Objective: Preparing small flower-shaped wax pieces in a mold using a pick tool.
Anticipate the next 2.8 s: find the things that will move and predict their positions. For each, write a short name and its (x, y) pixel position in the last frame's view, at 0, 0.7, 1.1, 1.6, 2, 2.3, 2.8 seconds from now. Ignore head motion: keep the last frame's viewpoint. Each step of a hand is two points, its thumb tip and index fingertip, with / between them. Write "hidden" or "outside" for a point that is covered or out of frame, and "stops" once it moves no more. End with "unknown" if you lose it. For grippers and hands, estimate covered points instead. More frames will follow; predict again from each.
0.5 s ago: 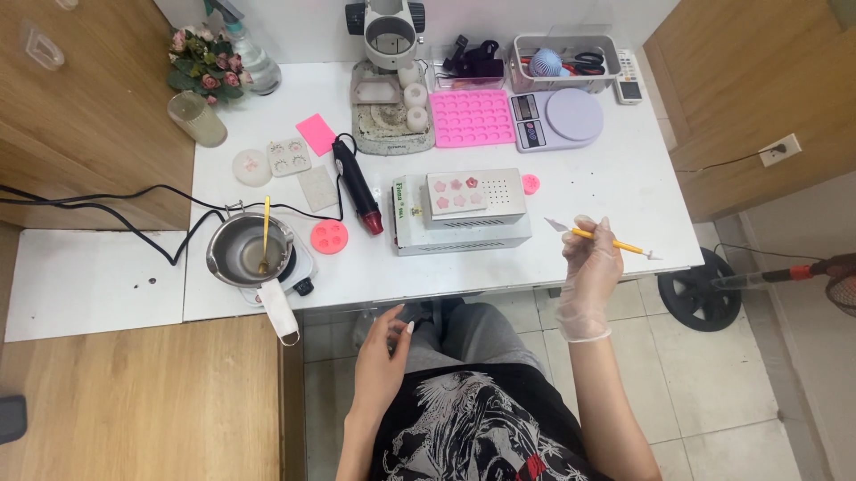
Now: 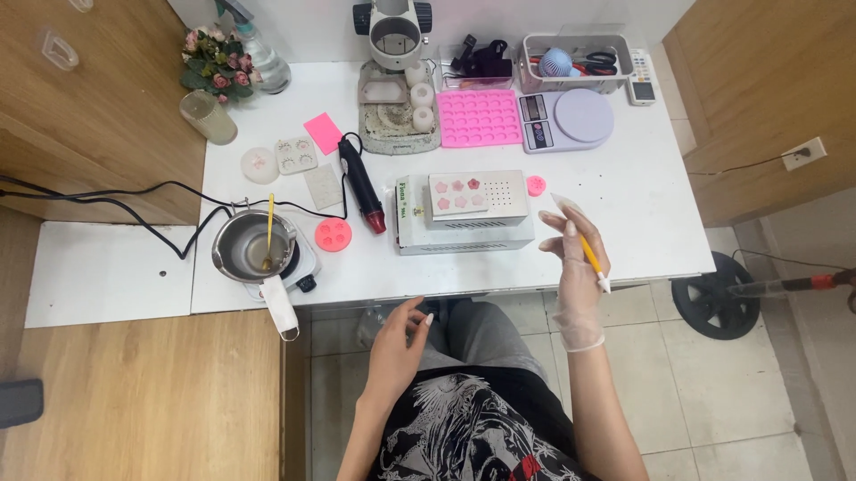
yellow-handled pick tool: (586, 249) (582, 238) (604, 213) (564, 198) (509, 206) (501, 213) (504, 213)
left hand: (428, 320)/(420, 298) (453, 289)/(443, 268) (458, 257)/(451, 240) (409, 236)/(396, 218) (396, 236)/(390, 225) (409, 229)/(406, 227) (425, 229)/(418, 230)
right hand: (572, 224)/(565, 203) (553, 227)/(564, 201) (575, 203)/(586, 178) (532, 195)/(544, 169) (484, 209)/(496, 182) (486, 212)/(501, 184) (491, 209)/(503, 185)

